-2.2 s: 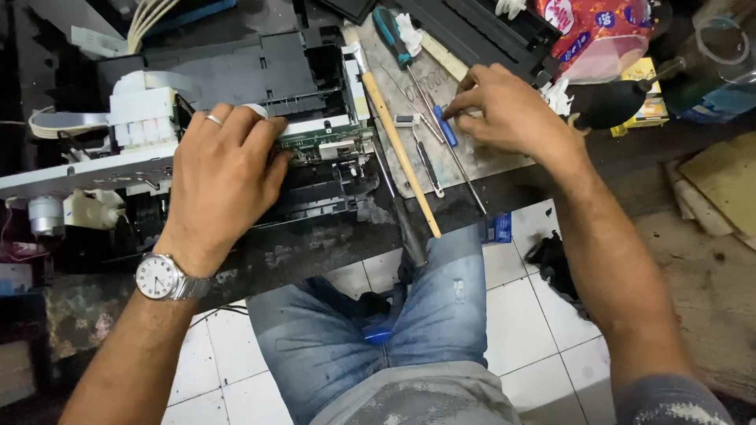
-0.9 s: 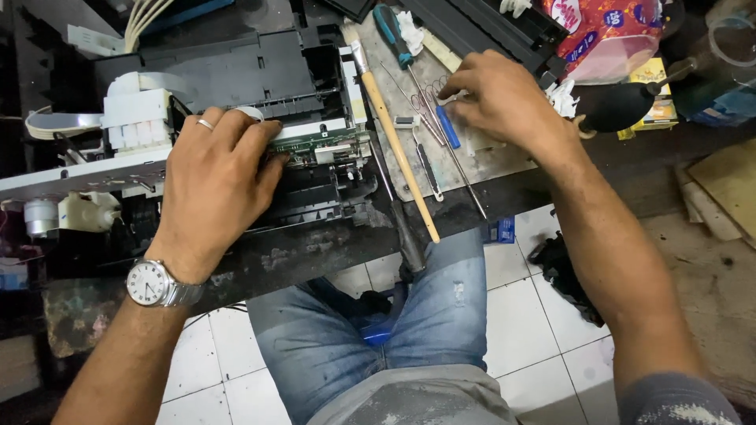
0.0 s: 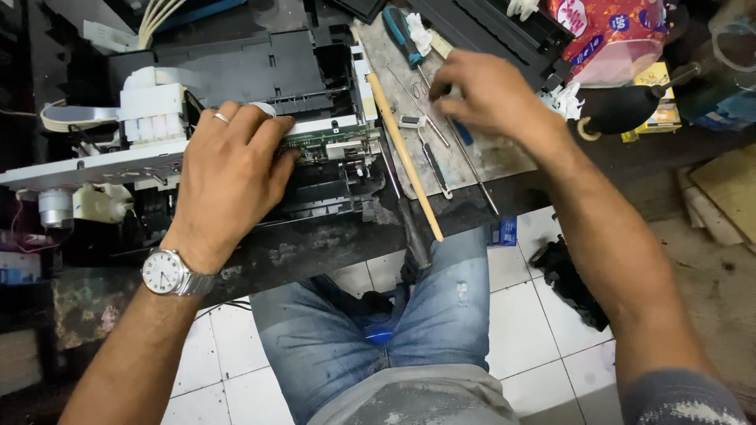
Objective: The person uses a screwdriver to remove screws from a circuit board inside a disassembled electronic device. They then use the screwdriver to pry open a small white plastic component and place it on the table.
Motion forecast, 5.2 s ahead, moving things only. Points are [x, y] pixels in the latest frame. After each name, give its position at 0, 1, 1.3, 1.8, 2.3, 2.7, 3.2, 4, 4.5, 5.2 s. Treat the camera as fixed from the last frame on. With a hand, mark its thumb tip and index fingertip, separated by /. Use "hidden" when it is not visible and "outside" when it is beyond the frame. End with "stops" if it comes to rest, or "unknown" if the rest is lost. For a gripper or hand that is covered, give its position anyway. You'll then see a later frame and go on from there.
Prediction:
long black-handled screwdriver: [400, 201] [400, 201] [400, 201] [400, 201] [400, 201] [400, 201] [400, 201] [400, 199] [412, 196] [477, 105]
right hand: [433, 109]/[435, 97] [481, 96]/[482, 98] [462, 90]/[460, 97] [455, 96]/[458, 88] [469, 98]/[472, 86] [464, 93]/[469, 86] [421, 133]/[407, 121] [389, 184]/[408, 165] [399, 197]/[417, 181] [474, 107]/[503, 117]

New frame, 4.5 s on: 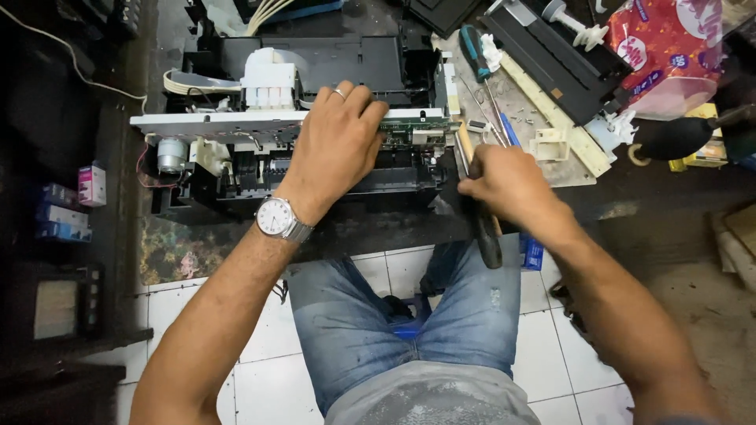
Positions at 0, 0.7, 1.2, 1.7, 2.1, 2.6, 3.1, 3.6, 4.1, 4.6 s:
long black-handled screwdriver: [472, 191] [564, 105] [583, 88] [619, 93] [602, 100] [598, 100] [596, 100] [561, 125] [401, 274] [402, 265]
right hand: [459, 191]/[478, 179] [556, 110]/[585, 119] [565, 104]/[585, 120] [666, 32]/[696, 47] [755, 9]/outside [741, 9]/[697, 2] [735, 3]/outside [556, 122]/[553, 119] [394, 289]/[387, 301] [395, 264]/[387, 281]

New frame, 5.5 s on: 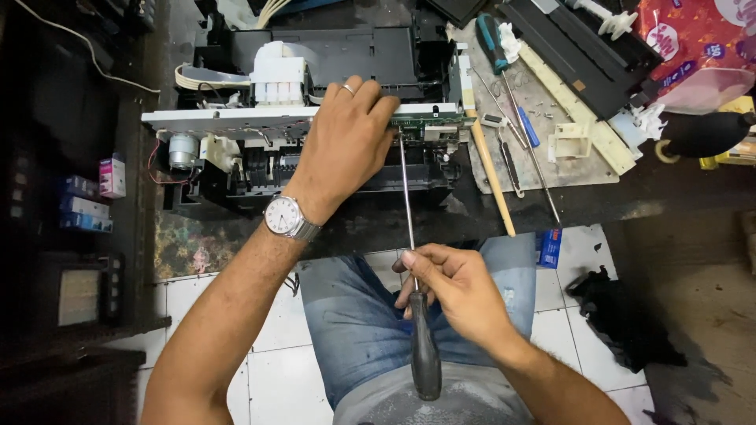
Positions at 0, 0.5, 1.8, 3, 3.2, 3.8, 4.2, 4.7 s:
long black-handled screwdriver: [413, 262] [410, 260] [405, 256] [395, 262] stops
left hand: [388, 125]/[389, 110] [391, 125]/[389, 110] [387, 131]/[392, 108] [389, 125]/[388, 110] [390, 128]/[389, 108] [390, 125]/[389, 108] [389, 124]/[388, 108] [387, 145]/[395, 98]
right hand: [404, 257]/[395, 273] [398, 249]/[395, 267] [405, 203]/[396, 213] [397, 293]/[379, 297] [411, 288]/[387, 295] [406, 278]/[394, 287] [404, 273]/[386, 291] [395, 281]/[392, 288]

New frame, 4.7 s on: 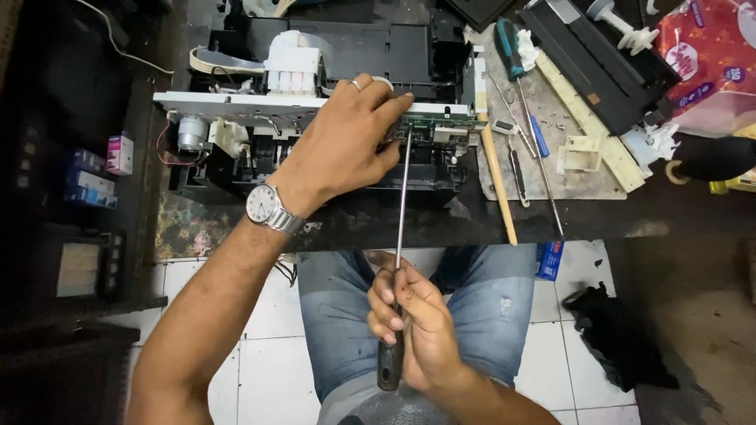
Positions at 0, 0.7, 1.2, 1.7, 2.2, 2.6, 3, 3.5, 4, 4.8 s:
long black-handled screwdriver: [398, 257] [394, 273] [450, 274] [488, 252] [506, 237] [530, 217] [536, 178] [534, 175] [542, 160] [398, 67]
left hand: [398, 142]/[410, 95] [331, 133]/[337, 121] [356, 120]/[350, 100] [347, 148]/[346, 139] [350, 157]/[341, 145] [349, 156]/[336, 153] [349, 156]/[338, 148] [351, 157]/[338, 157] [350, 155]/[336, 155] [350, 155]/[340, 146]
right hand: [394, 279]/[391, 286] [390, 304]/[367, 283] [433, 344]/[417, 321] [466, 327]/[447, 303] [478, 297]/[465, 274] [512, 241]/[505, 221] [513, 194]/[516, 178] [509, 195]/[511, 179] [507, 169]/[517, 164] [370, 118]/[395, 109]

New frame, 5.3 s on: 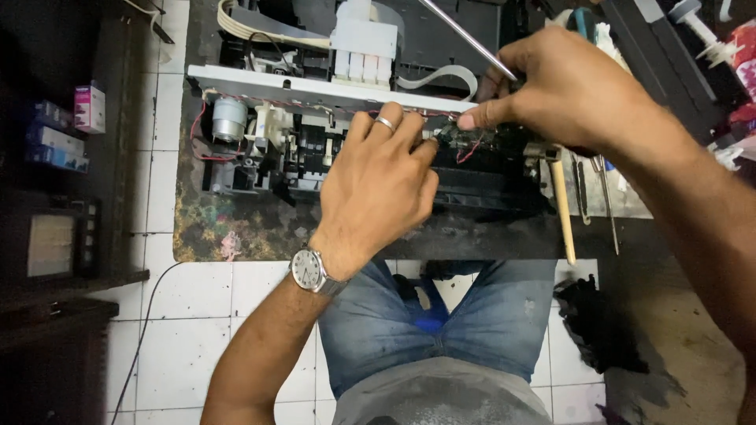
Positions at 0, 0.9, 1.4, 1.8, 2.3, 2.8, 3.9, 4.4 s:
long black-handled screwdriver: [508, 73] [499, 58] [619, 78] [651, 137] [627, 136] [627, 153] [599, 200] [583, 192]
left hand: [433, 167]/[419, 157] [432, 163]/[417, 147] [429, 157]/[430, 133] [426, 153]/[430, 129] [435, 156]/[431, 130] [433, 153]/[438, 134] [433, 165]/[434, 147] [435, 169]/[439, 150]
right hand: [457, 129]/[493, 114] [465, 121]/[489, 109] [595, 141]/[606, 138] [611, 175]/[614, 168] [584, 188]/[583, 179] [591, 210]/[582, 204] [555, 262]/[559, 254] [532, 230]/[548, 233]

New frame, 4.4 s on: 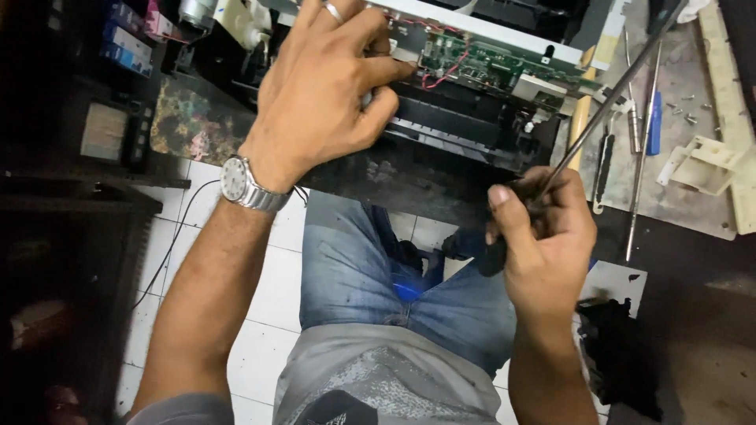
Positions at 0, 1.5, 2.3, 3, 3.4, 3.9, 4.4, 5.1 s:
long black-handled screwdriver: [574, 151] [574, 140] [585, 111] [582, 114] [582, 112] [580, 118] [573, 130] [608, 260]
left hand: [388, 83]/[407, 66] [396, 86]/[390, 61] [394, 83]/[386, 59] [390, 77]/[382, 62] [387, 77]/[381, 55] [388, 73]/[392, 51] [393, 71]/[413, 48] [436, 77]/[493, 70]
right hand: [500, 187]/[520, 196] [503, 182]/[526, 198] [538, 173]/[527, 184] [536, 171]/[525, 172] [533, 172]/[527, 175] [525, 177]/[519, 180] [522, 174]/[521, 184] [563, 281]/[549, 291]

